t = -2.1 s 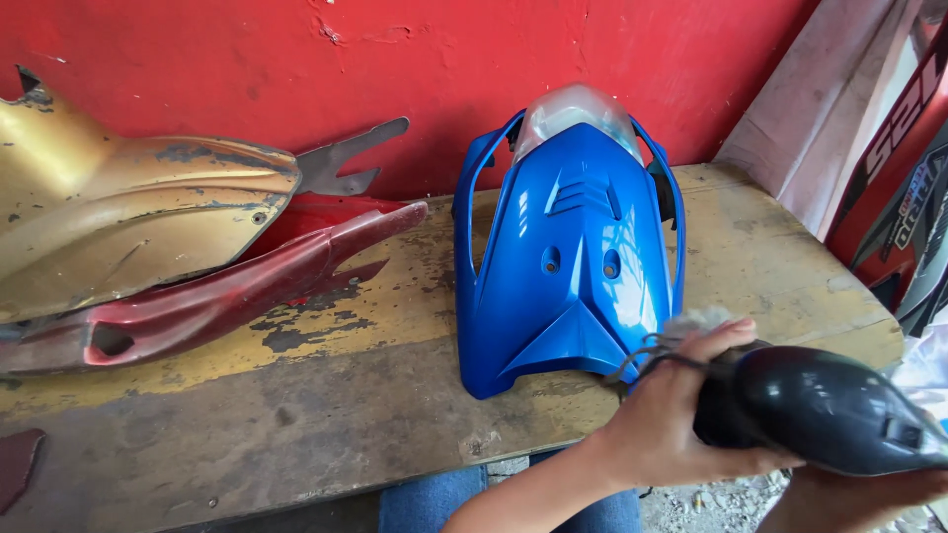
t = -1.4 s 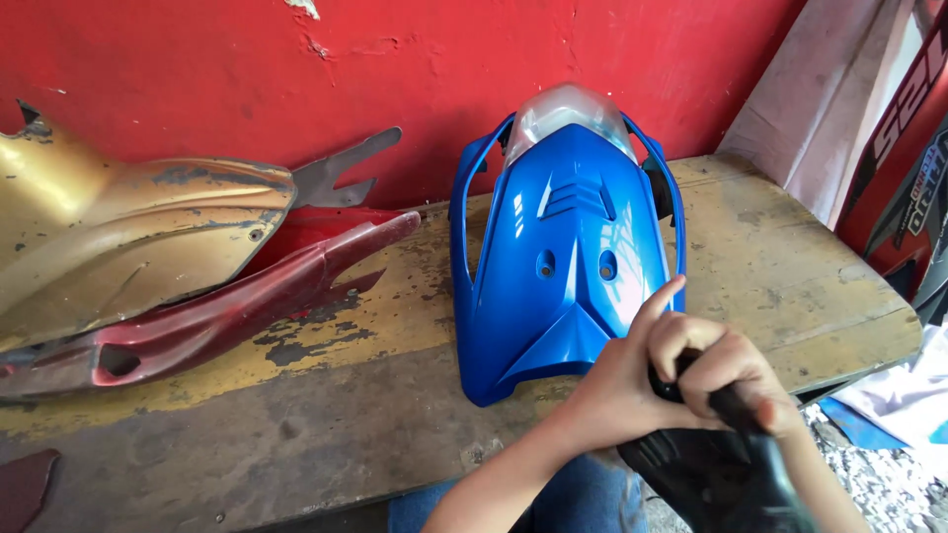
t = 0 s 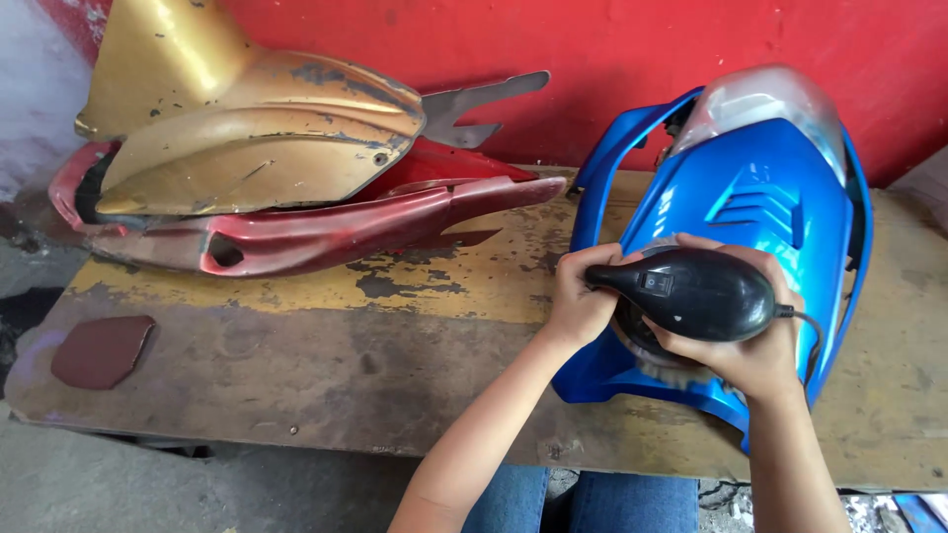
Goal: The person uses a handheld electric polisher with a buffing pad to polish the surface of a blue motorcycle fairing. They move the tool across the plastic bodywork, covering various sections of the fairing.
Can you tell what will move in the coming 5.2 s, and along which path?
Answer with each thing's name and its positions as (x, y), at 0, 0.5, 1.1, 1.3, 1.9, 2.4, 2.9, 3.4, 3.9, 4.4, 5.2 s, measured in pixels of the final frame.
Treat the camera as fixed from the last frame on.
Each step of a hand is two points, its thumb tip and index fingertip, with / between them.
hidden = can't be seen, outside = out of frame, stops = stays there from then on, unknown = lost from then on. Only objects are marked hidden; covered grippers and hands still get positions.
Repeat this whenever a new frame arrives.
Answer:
black electric polisher with buffing pad: (686, 301) (650, 302) (608, 300) (609, 304) (579, 306) (562, 324) (555, 355) (556, 369) (567, 352) (622, 318) (670, 333)
left hand: (639, 258)/(613, 290) (610, 261)/(584, 293) (569, 268)/(559, 303) (573, 264)/(573, 293) (538, 277)/(544, 309) (519, 299)/(524, 329) (506, 336)/(513, 364) (503, 356)/(507, 366) (513, 335)/(520, 351) (564, 287)/(558, 315) (611, 290)/(586, 323)
right hand: (652, 326)/(720, 253) (619, 326)/(652, 263) (580, 328)/(604, 267) (580, 328)/(607, 268) (556, 334)/(571, 272) (542, 349)/(542, 291) (537, 381)/(528, 328) (544, 391)/(527, 340) (554, 371)/(542, 322) (602, 330)/(609, 280) (653, 332)/(681, 290)

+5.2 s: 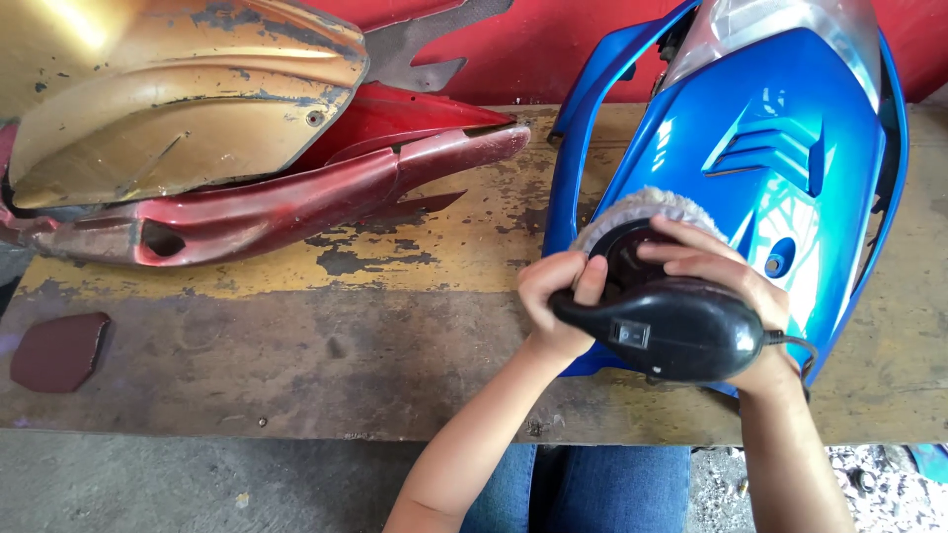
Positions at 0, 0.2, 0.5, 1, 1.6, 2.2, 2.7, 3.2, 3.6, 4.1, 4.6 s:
black electric polisher with buffing pad: (667, 308) (665, 317) (711, 314) (735, 331) (775, 360) (851, 368) (881, 392) (845, 349) (851, 272) (793, 247) (726, 205)
left hand: (600, 258)/(573, 295) (599, 269)/(571, 309) (662, 256)/(621, 292) (682, 271)/(634, 300) (719, 291)/(671, 319) (805, 294)/(737, 316) (857, 325)/(790, 342) (815, 277)/(748, 297) (807, 190)/(749, 216) (749, 170)/(704, 194) (684, 139)/(651, 168)
right hand: (646, 309)/(680, 261) (647, 317)/(676, 272) (684, 337)/(727, 280) (703, 345)/(759, 294) (759, 377)/(798, 328) (778, 375)/(876, 338) (802, 394)/(909, 359) (775, 354)/(886, 322) (772, 284)/(888, 236) (723, 261)/(834, 200) (668, 222)/(760, 160)

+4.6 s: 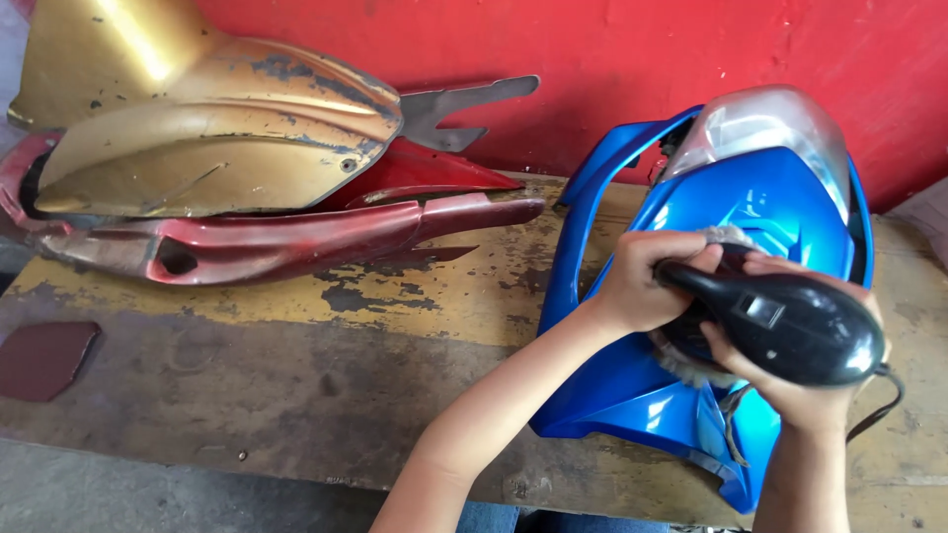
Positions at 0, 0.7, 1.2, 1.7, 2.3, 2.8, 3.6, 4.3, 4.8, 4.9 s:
black electric polisher with buffing pad: (758, 314) (675, 276) (657, 274) (633, 276) (602, 288) (680, 281) (798, 329) (831, 383) (870, 394) (867, 418)
left hand: (719, 251)/(685, 271) (635, 221)/(616, 247) (612, 218)/(589, 251) (583, 228)/(573, 263) (555, 243)/(556, 262) (631, 276)/(600, 264) (829, 395)/(854, 292) (900, 460)/outside (919, 459)/outside (921, 482)/outside
right hand: (703, 323)/(791, 279) (625, 290)/(688, 239) (609, 297)/(664, 229) (597, 306)/(641, 228) (587, 314)/(608, 244) (639, 310)/(698, 239) (761, 351)/(814, 293) (776, 401)/(835, 348) (811, 403)/(867, 368) (809, 427)/(861, 394)

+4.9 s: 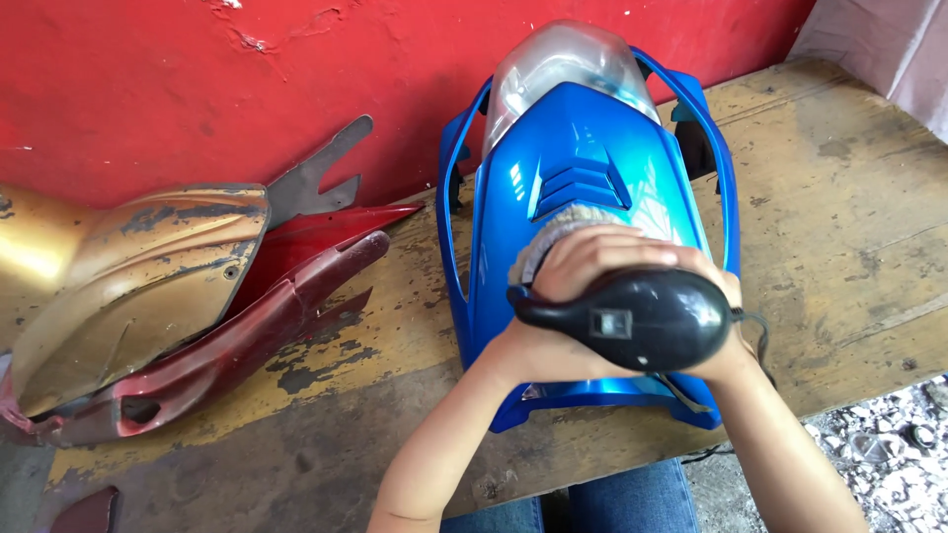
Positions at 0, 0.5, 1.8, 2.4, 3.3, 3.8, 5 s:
black electric polisher with buffing pad: (622, 303) (648, 289) (621, 367) (684, 341) (726, 305) (747, 329) (793, 319)
left hand: (658, 351)/(657, 261) (685, 346)/(699, 246) (662, 410)/(655, 320) (731, 390)/(760, 306) (789, 369)/(822, 286) (818, 401)/(861, 323) (861, 403)/(899, 305)
right hand: (614, 323)/(636, 274) (636, 302)/(661, 261) (613, 366)/(617, 324) (702, 322)/(707, 311) (697, 299)/(729, 283) (763, 313)/(761, 312) (837, 369)/(792, 353)

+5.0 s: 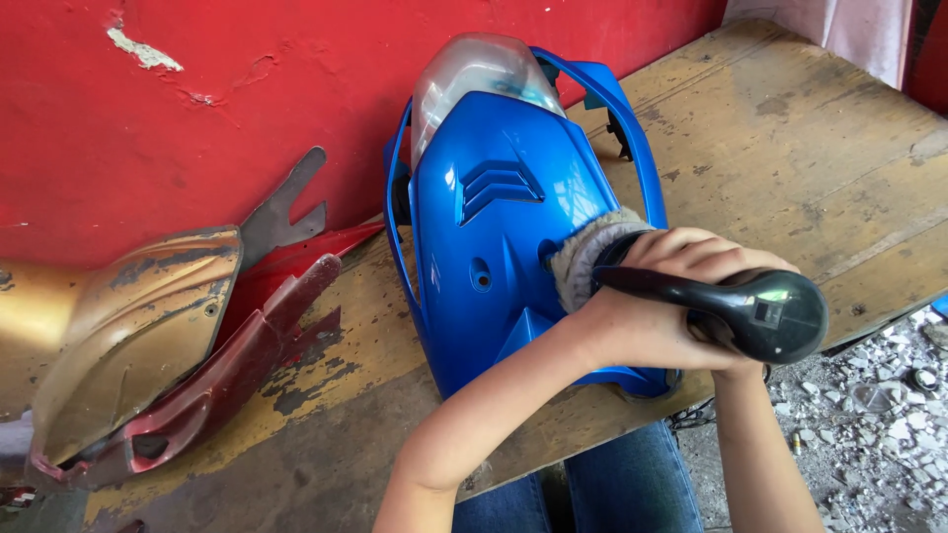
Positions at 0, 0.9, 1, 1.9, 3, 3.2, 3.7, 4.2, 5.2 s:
black electric polisher with buffing pad: (704, 296) (728, 359) (732, 340) (758, 353) (586, 360) (579, 377) (541, 356) (579, 365) (702, 309)
blue motorcycle fairing with headlight: (515, 234) (515, 234) (515, 234) (515, 234) (515, 234) (515, 234) (515, 234) (515, 234) (499, 244)
left hand: (751, 377)/(771, 275) (773, 416)/(789, 351) (776, 405)/(792, 336) (818, 408)/(827, 352) (619, 421)/(637, 348) (599, 436)/(618, 363) (551, 431)/(535, 336) (582, 468)/(576, 337) (501, 359)/(527, 339)
right hand: (766, 338)/(724, 327) (793, 330)/(717, 302) (794, 328)/(723, 294) (754, 364)/(728, 316) (557, 342)/(586, 296) (545, 348)/(581, 305) (551, 359)/(577, 315) (587, 362)/(637, 309) (712, 339)/(769, 294)

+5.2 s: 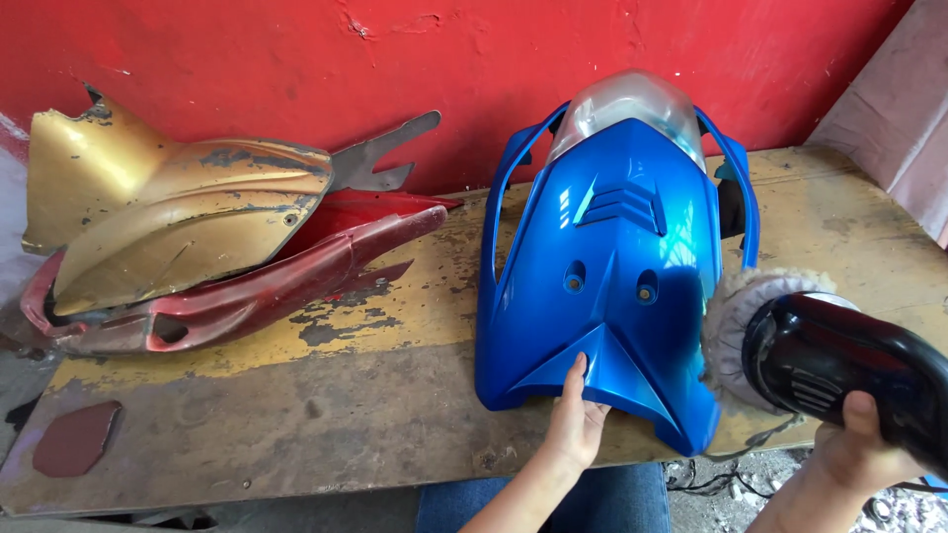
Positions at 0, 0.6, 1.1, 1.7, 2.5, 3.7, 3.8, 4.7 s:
black electric polisher with buffing pad: (837, 363) (789, 369) (677, 326) (560, 241) (503, 236) (489, 263) (495, 254) (496, 335)
blue motorcycle fairing with headlight: (615, 255) (639, 269) (636, 231) stops
left hand: (579, 359)/(597, 352) (511, 293)/(533, 297) (572, 385)/(573, 333) (565, 297)/(563, 195) (508, 275)/(509, 193) (494, 299)/(475, 221) (495, 295)/(482, 215) (506, 377)/(488, 298)
right hand: (848, 388)/(906, 367) (801, 401)/(871, 362) (639, 337)/(713, 293) (542, 261)/(588, 209) (499, 259)/(527, 198) (497, 296)/(510, 228) (508, 295)/(524, 230) (520, 332)/(520, 301)

